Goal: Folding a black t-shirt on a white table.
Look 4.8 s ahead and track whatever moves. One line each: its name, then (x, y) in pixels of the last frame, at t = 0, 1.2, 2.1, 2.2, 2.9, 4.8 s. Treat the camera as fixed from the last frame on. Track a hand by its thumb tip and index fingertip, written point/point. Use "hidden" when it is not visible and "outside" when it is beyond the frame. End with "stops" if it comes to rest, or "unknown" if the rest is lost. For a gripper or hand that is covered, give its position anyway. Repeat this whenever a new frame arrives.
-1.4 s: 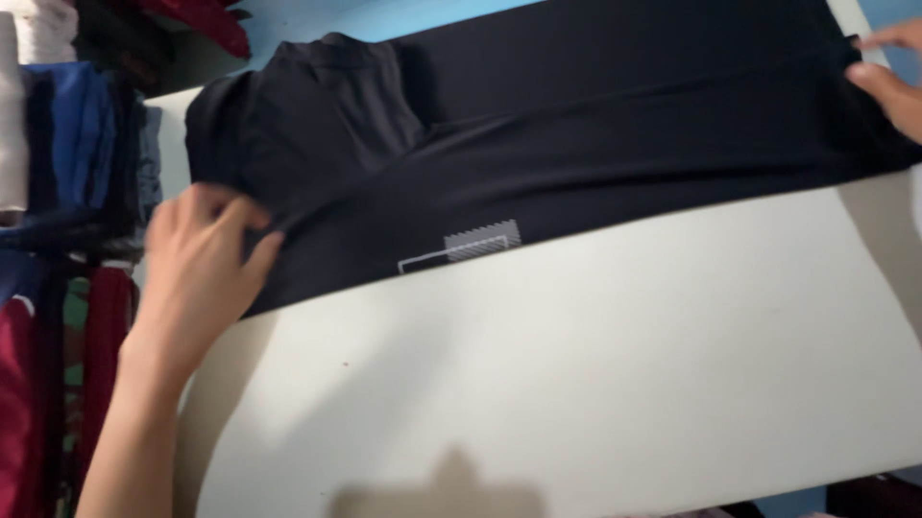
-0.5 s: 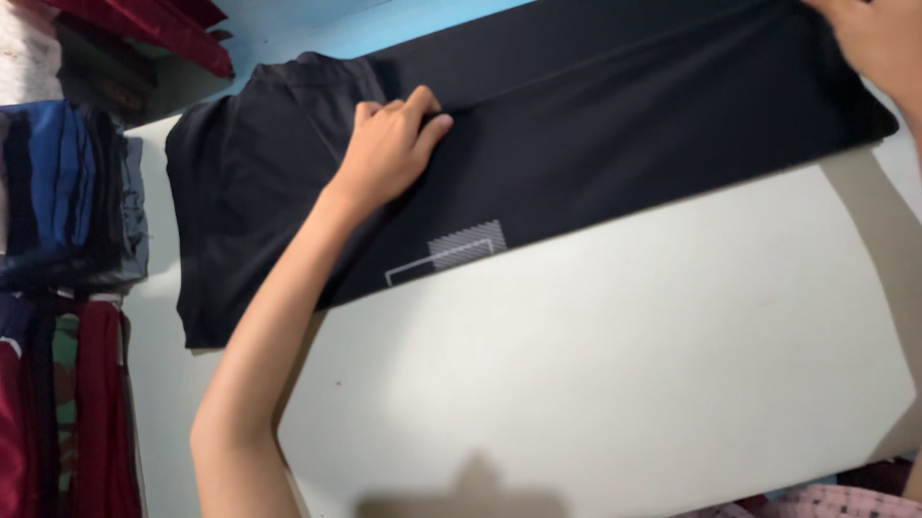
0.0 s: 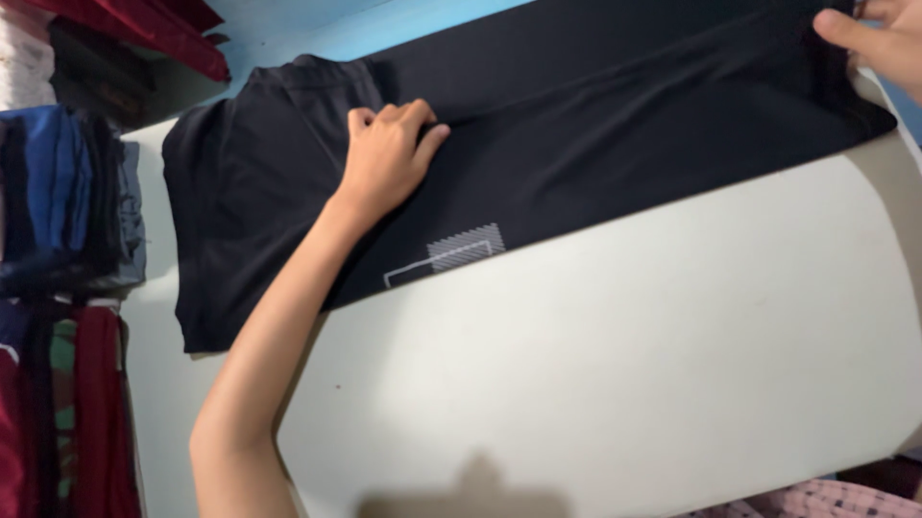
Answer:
black t-shirt: (504, 135) (501, 137) (500, 137) (501, 136) (498, 135) (466, 150)
left hand: (444, 130)/(428, 127) (442, 133)/(425, 130) (442, 135)/(431, 128) (439, 136)/(428, 128) (434, 133)/(418, 128) (147, 354)/(124, 336)
right hand: (816, 31)/(820, 31) (848, 108)/(858, 66) (757, 59)/(764, 31) (738, 56)/(740, 34) (766, 48)/(783, 24) unknown

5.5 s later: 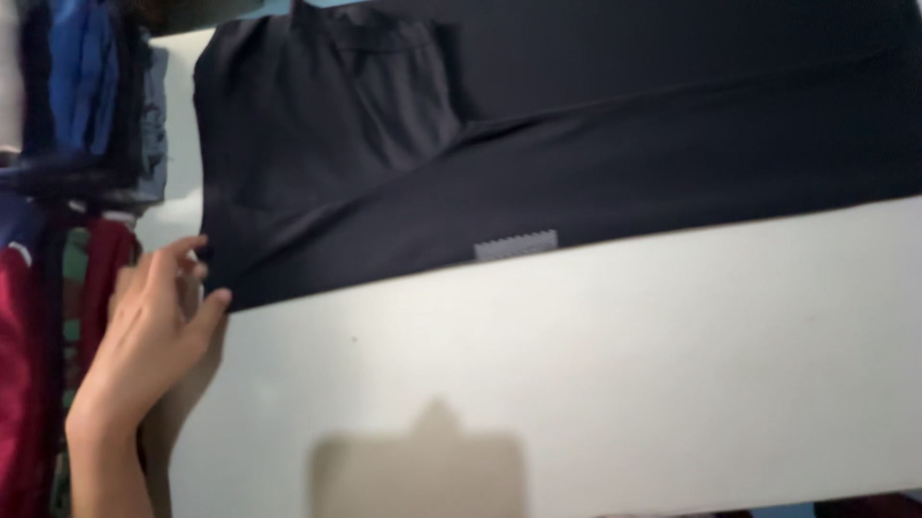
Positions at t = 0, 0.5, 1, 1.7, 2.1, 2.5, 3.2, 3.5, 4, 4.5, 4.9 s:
black t-shirt: (545, 127) (553, 126) (550, 116) (539, 121) (541, 118) (537, 116) (546, 107) (546, 113) (542, 107) (518, 86) (495, 75)
left hand: (221, 290)/(201, 240) (513, 130)/(512, 92) (531, 87)/(507, 88) (594, 232)/(630, 192) (591, 231)/(629, 185) (587, 246)/(627, 210) (297, 34)/(270, 8) (316, 12)/(287, 9) outside/(271, 14) (212, 48)/(221, 34) (221, 212)/(246, 201)

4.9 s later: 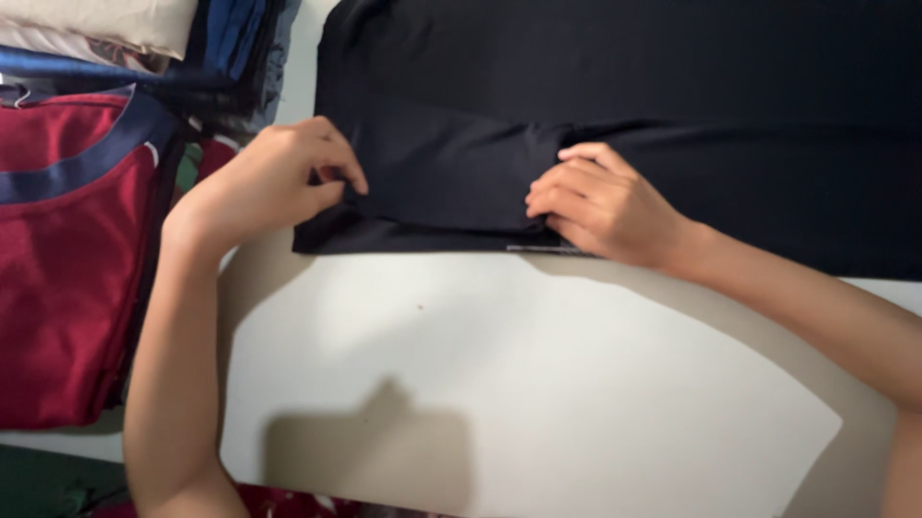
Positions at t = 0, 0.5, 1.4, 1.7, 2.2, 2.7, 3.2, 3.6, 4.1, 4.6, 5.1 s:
black t-shirt: (619, 118) (617, 114) (628, 119) (636, 126) (648, 133) stops
left hand: (335, 191)/(359, 186) (363, 123)/(378, 105) (386, 95)/(373, 98) (404, 107)/(400, 98) (712, 288)/(763, 240) (725, 307)/(773, 256) (725, 309)/(771, 258) (725, 309)/(771, 260) (722, 308)/(769, 261) (557, 165)/(580, 118) (427, 162)/(410, 98)
right hand: (547, 219)/(541, 213) (567, 188)/(552, 180) (699, 224)/(694, 163) (804, 207)/(821, 138) (786, 141)/(788, 99) (760, 122)/(774, 104) (749, 131)/(779, 97) (803, 128)/(805, 107) (808, 123)/(838, 91) (915, 175)/outside (910, 196)/outside

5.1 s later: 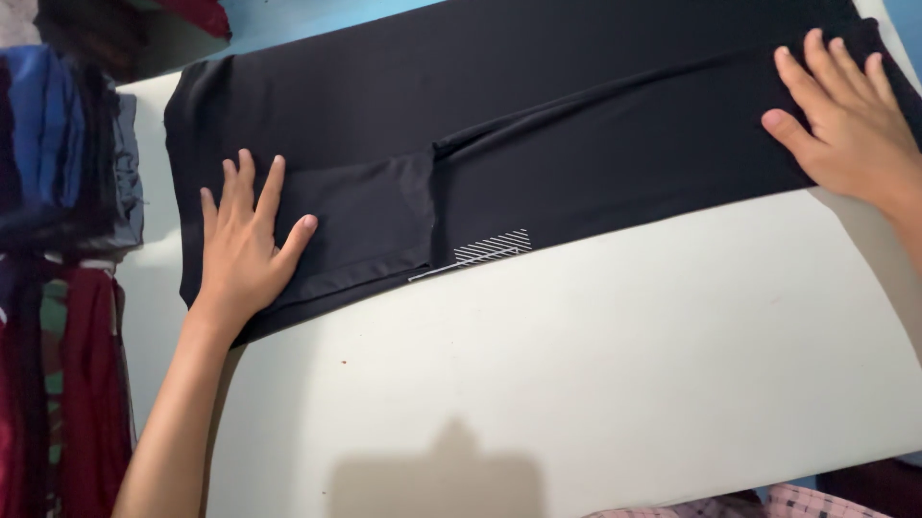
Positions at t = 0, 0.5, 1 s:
black t-shirt: (511, 132) (507, 165) (506, 174)
left hand: (313, 220)/(275, 161) (318, 274)/(279, 211) (278, 252)/(250, 211)
right hand: (769, 120)/(784, 56) (788, 159)/(803, 96) (801, 164)/(817, 112)

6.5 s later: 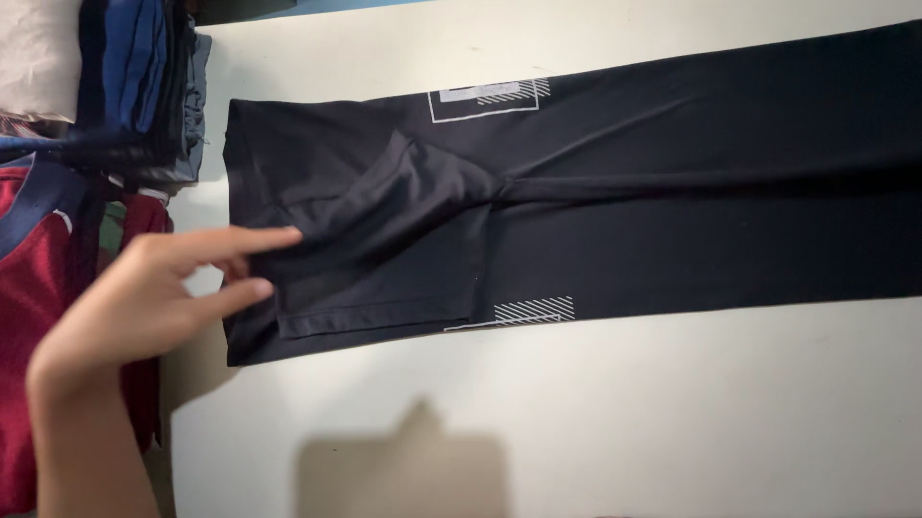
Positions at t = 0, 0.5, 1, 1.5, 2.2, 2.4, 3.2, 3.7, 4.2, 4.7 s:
left hand: (265, 286)/(286, 222) (294, 299)/(327, 265) (257, 104)/(230, 89) (248, 121)/(240, 97) (413, 149)/(413, 101) (419, 162)/(413, 101) (420, 163)/(414, 103) (418, 163)/(410, 104) stops

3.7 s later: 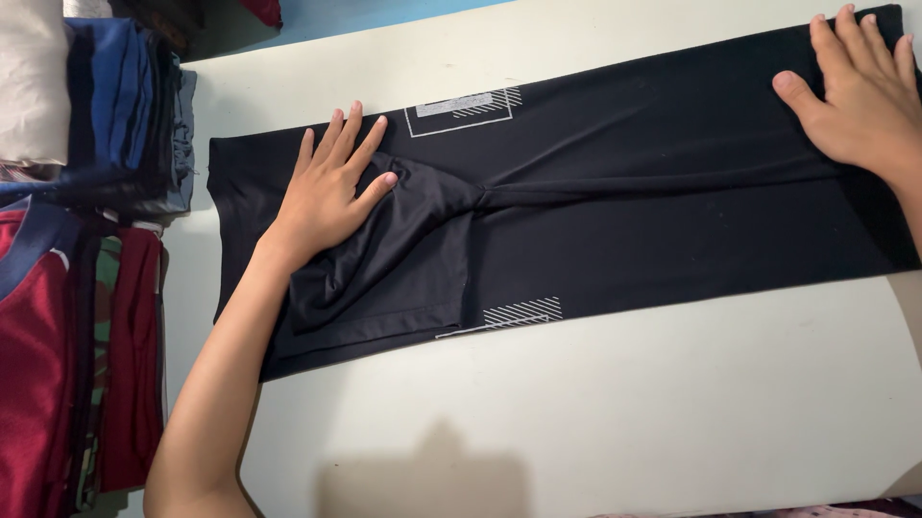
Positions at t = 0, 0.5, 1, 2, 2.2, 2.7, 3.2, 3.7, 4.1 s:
black t-shirt: (550, 197) (549, 195) (547, 195) (542, 207) (545, 205) (531, 189) (535, 191) (527, 189) (528, 196)
left hand: (393, 180)/(382, 120) (390, 179)/(379, 120) (390, 180)/(378, 121) (341, 309)/(304, 255) (306, 316)/(292, 290) (253, 332)/(262, 289) (282, 170)/(247, 135) (285, 189)/(246, 150) (287, 221)/(269, 182)
right hand: (780, 82)/(822, 19) (778, 80)/(822, 16) (776, 79)/(820, 16) (400, 200)/(398, 146) (406, 221)/(408, 191) (484, 281)/(478, 268) (446, 138)/(445, 87) (441, 162)/(438, 107) (458, 198)/(451, 184)

